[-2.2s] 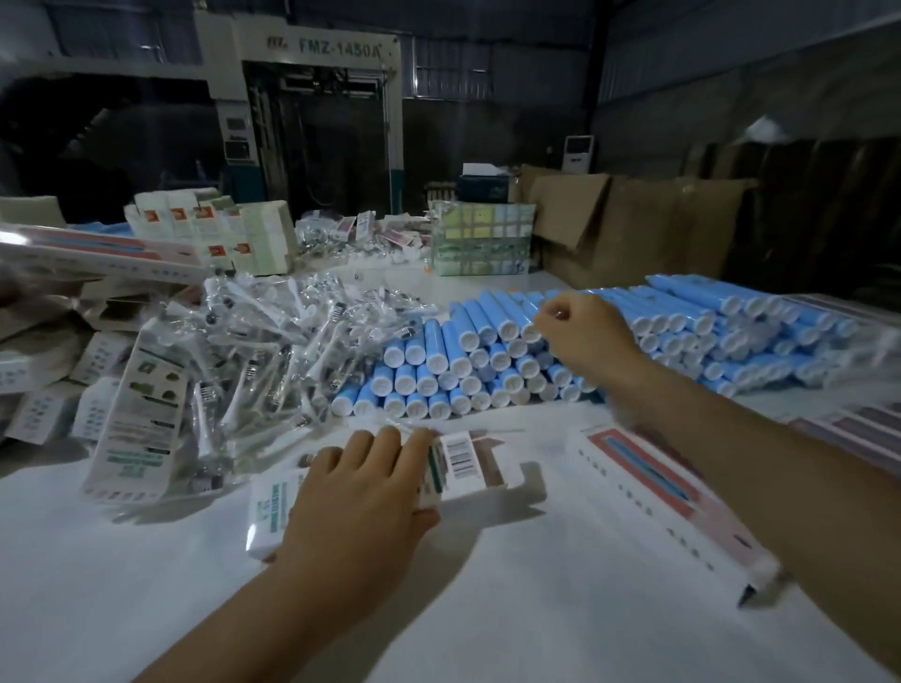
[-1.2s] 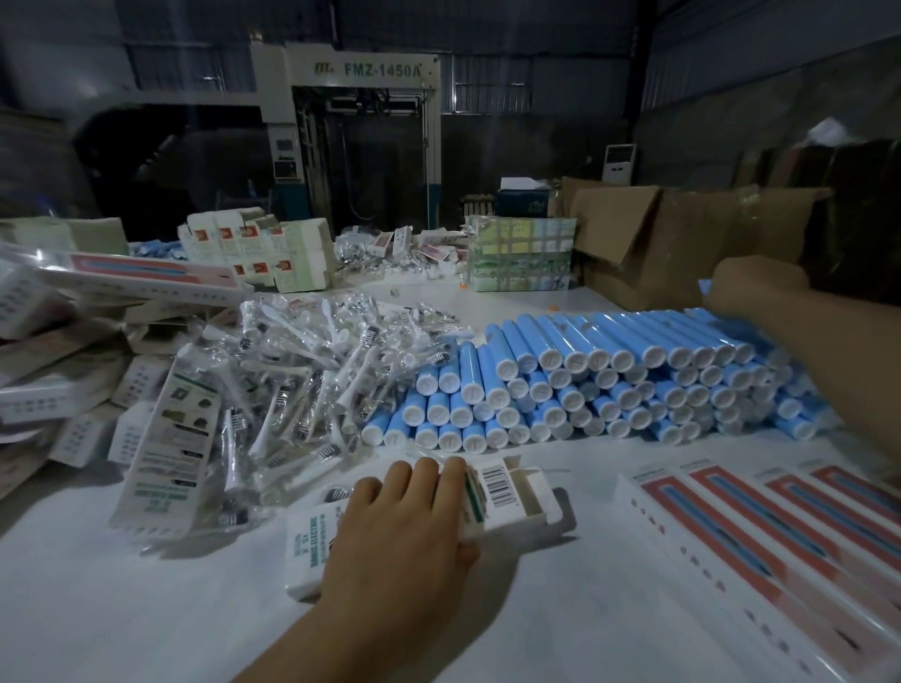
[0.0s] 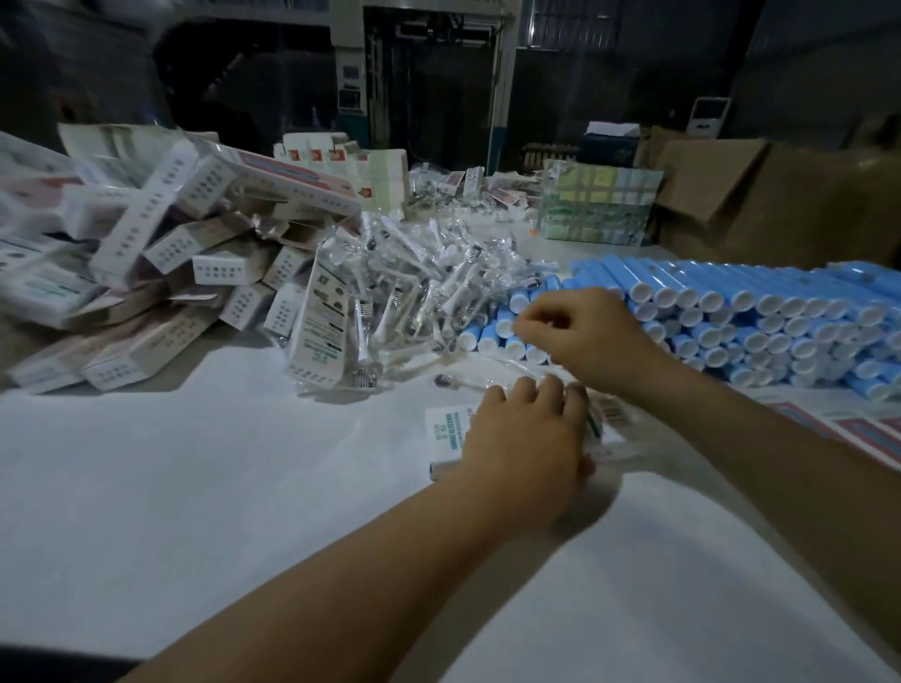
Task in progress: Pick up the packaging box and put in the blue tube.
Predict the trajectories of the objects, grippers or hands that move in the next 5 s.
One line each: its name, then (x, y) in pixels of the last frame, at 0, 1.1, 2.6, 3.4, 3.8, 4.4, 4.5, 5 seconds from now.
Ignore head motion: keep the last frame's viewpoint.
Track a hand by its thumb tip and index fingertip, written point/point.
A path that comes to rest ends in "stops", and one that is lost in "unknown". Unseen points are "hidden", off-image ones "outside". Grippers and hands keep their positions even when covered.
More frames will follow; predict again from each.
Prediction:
white and pink toothbrush box: (518, 432) (508, 398) (496, 403) (513, 404) (514, 400) (511, 405) (509, 401) (496, 398)
left hand: (591, 441)/(571, 375) (573, 408)/(541, 335) (566, 417)/(543, 343) (576, 423)/(549, 354) (562, 432)/(540, 356) (570, 424)/(549, 353) (564, 419)/(542, 347) (565, 395)/(542, 324)
right hand: (525, 318)/(523, 334) (614, 329)/(627, 343) (585, 365)/(575, 356) (597, 355)/(581, 339) (607, 361)/(591, 332) (593, 362)/(602, 324) (588, 367)/(589, 333) (578, 368)/(565, 345)

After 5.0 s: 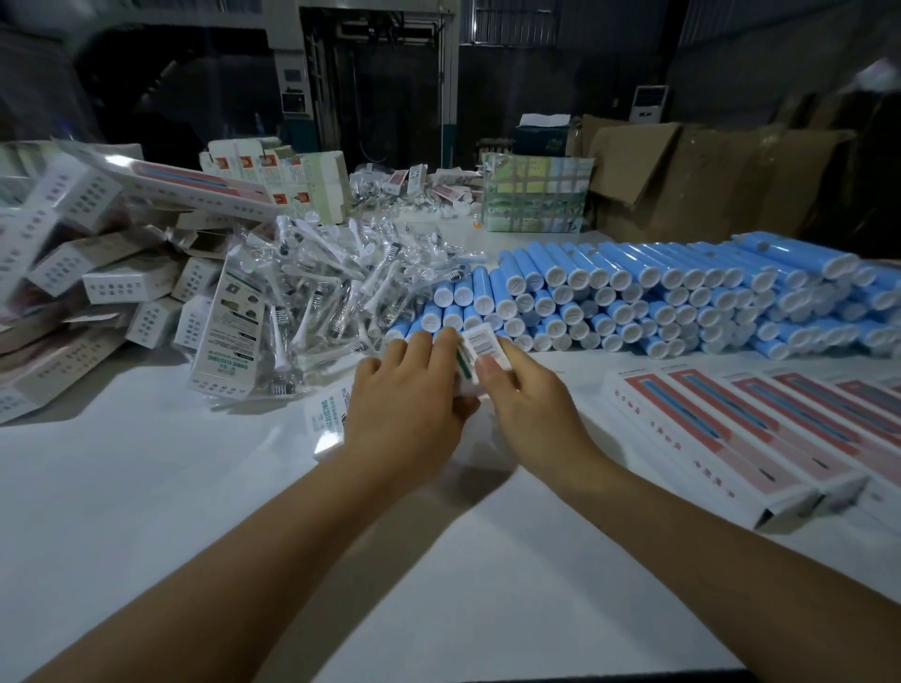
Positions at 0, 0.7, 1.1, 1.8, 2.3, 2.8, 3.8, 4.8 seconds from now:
white and pink toothbrush box: (408, 391) (426, 340) (669, 441) (705, 426) stops
white and pink toothbrush box: (229, 327) (229, 327) (229, 327) (229, 327) (229, 327) (228, 333) (428, 415) (439, 419)
left hand: (475, 382)/(449, 314) (369, 302)/(421, 317) (380, 325)/(431, 351) (486, 424)/(487, 441) (440, 369)/(443, 385) (242, 309)/(219, 331) (473, 384)/(475, 410) (491, 459)/(468, 384)
right hand: (482, 353)/(474, 332) (446, 374)/(450, 310) (627, 437)/(630, 402) (492, 382)/(498, 397) (489, 408)/(483, 425) (483, 404)/(482, 423) (522, 353)/(510, 359) (666, 217)/(655, 227)

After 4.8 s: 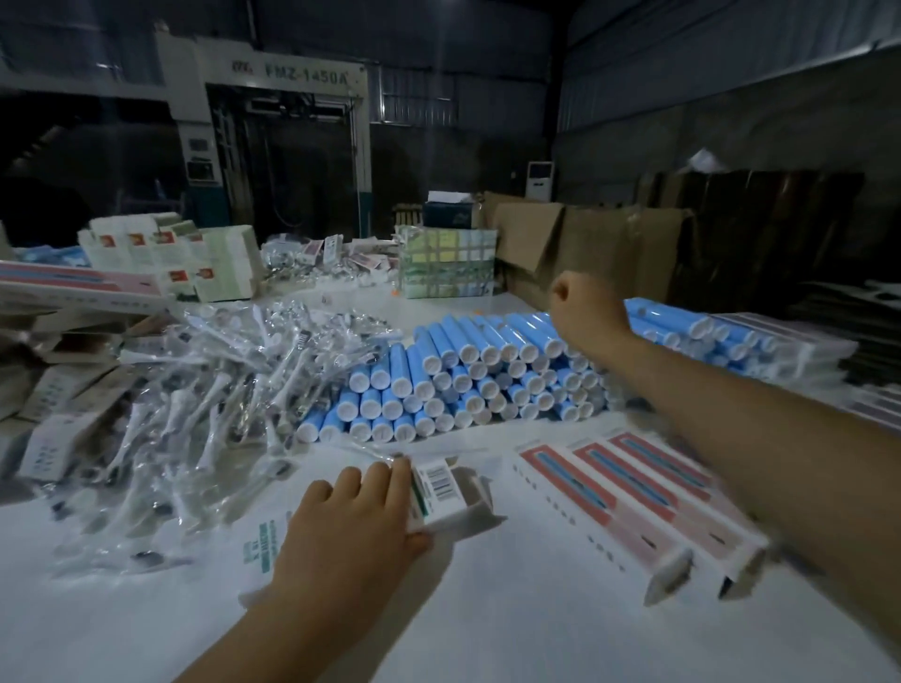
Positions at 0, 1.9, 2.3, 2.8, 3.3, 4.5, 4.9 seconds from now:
white and pink toothbrush box: (359, 524) (320, 477) (344, 498) (347, 511) (350, 523) (328, 489) (337, 503)
left hand: (418, 561)/(388, 478) (393, 463)/(347, 412) (418, 486)/(374, 416) unknown
right hand: (558, 296)/(550, 304) (498, 364)/(572, 324) (491, 378)/(467, 397) (240, 466)/(225, 466) (302, 366)/(290, 355) (436, 427)/(437, 462) (426, 447)/(417, 459)

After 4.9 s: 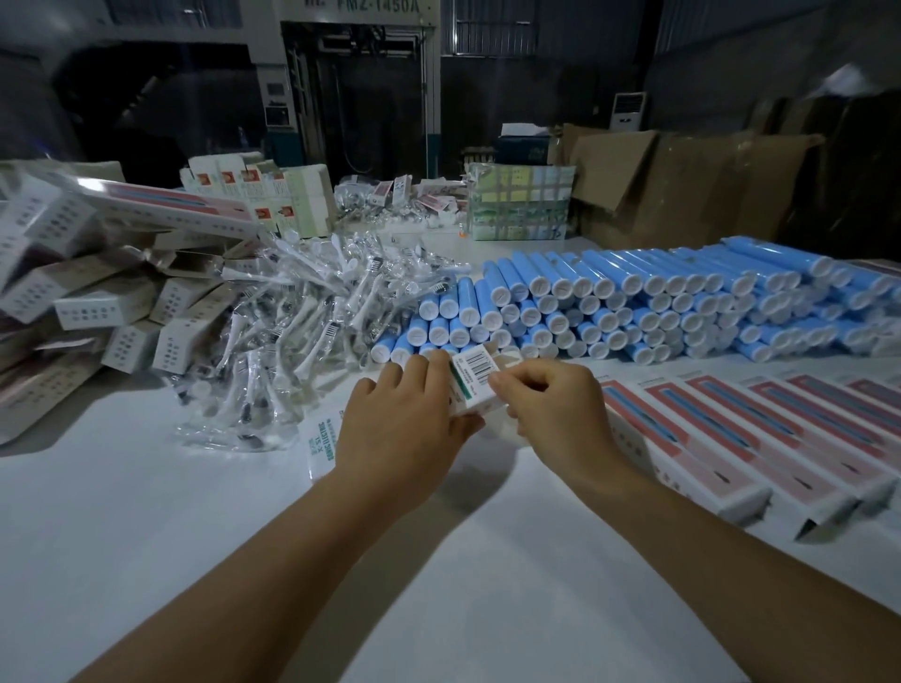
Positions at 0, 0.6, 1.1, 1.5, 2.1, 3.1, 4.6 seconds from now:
white and pink toothbrush box: (408, 411) (408, 425) (422, 404) (431, 415) (425, 408) (421, 416) (413, 417)
left hand: (478, 407)/(439, 341) (486, 420)/(450, 352) (488, 396)/(443, 329) (509, 416)/(465, 342) (486, 413)/(440, 350) (491, 429)/(446, 367) (484, 405)/(438, 335)
right hand: (494, 369)/(484, 379) (497, 374)/(489, 385) (518, 332)/(486, 349) (501, 369)/(480, 356) (509, 361)/(486, 343) (504, 365)/(503, 331) (502, 370)/(480, 366)

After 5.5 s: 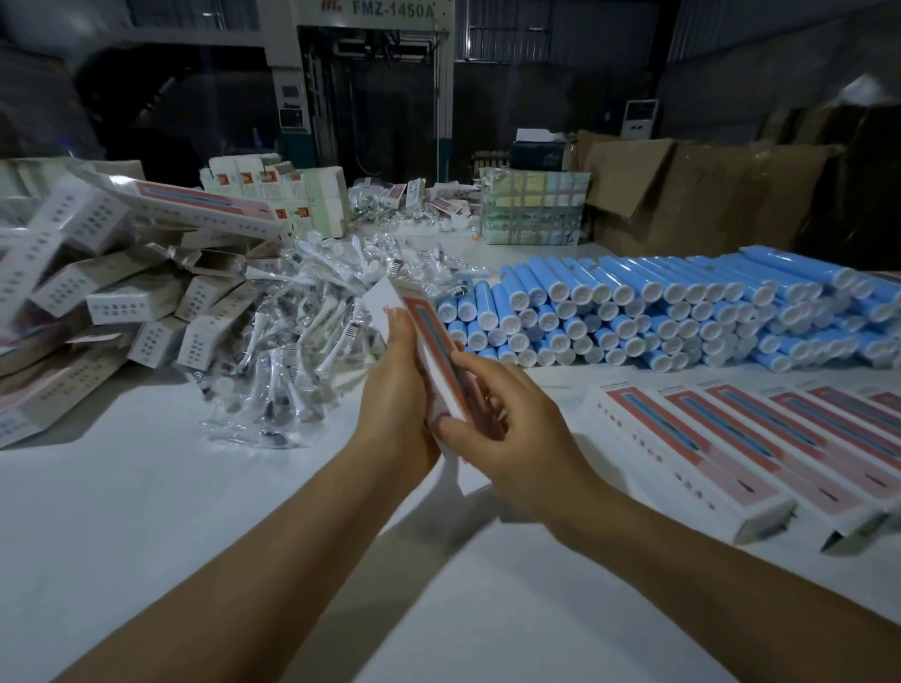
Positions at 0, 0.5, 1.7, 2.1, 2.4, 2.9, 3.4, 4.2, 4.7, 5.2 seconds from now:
white and pink toothbrush box: (429, 377) (648, 450) hidden hidden (681, 444) stops
white and pink toothbrush box: (197, 208) (197, 208) (197, 208) (205, 208) (232, 190) (281, 159) (401, 361) (396, 423) (410, 421) (423, 419)
left hand: (398, 305)/(451, 332) (385, 330)/(406, 345) (389, 324)/(389, 355) (182, 191)/(182, 163) unknown
right hand: (436, 413)/(449, 339) (566, 445)/(571, 392) (444, 412)/(474, 437) (439, 412)/(475, 434) (438, 411)/(474, 429) (444, 406)/(474, 431) (484, 381)/(471, 379) (511, 382)/(488, 382) (768, 238)/(764, 227) (774, 235)/(780, 227)

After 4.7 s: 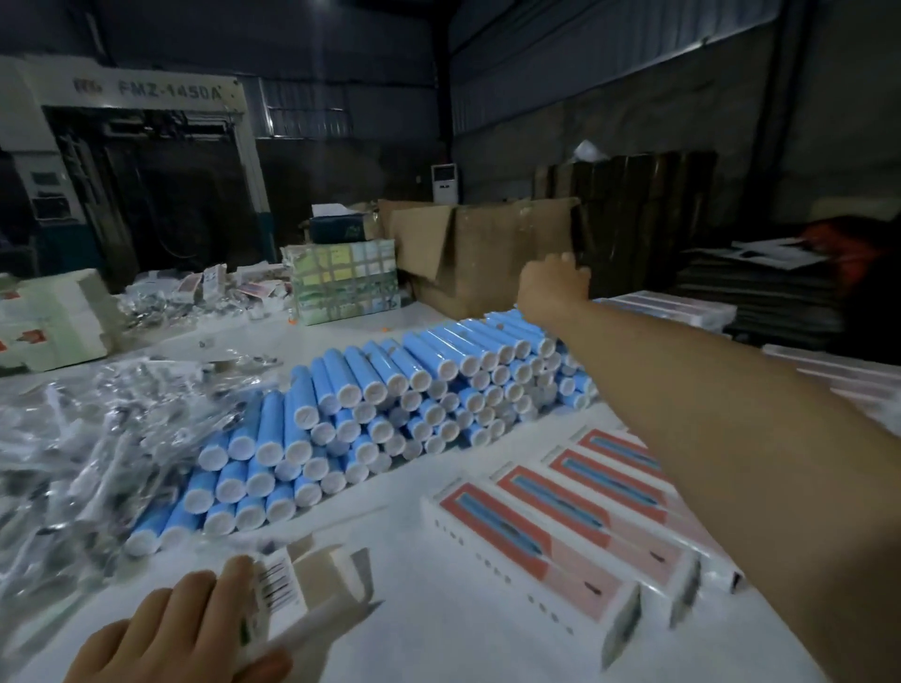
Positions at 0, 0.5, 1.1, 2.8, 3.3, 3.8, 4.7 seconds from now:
white and pink toothbrush box: outside (178, 637) outside outside outside outside outside
blue tube with white end: hidden (549, 281) (389, 464) hidden hidden hidden hidden
plastic-wrapped brush head: hidden hidden hidden (79, 479) (302, 536) hidden hidden
right hand: (536, 294)/(532, 283) (540, 289)/(544, 280) (379, 458)/(462, 365) (143, 483)/(108, 506) (351, 508)/(336, 513) (291, 546)/(272, 492) (274, 591)/(281, 510)

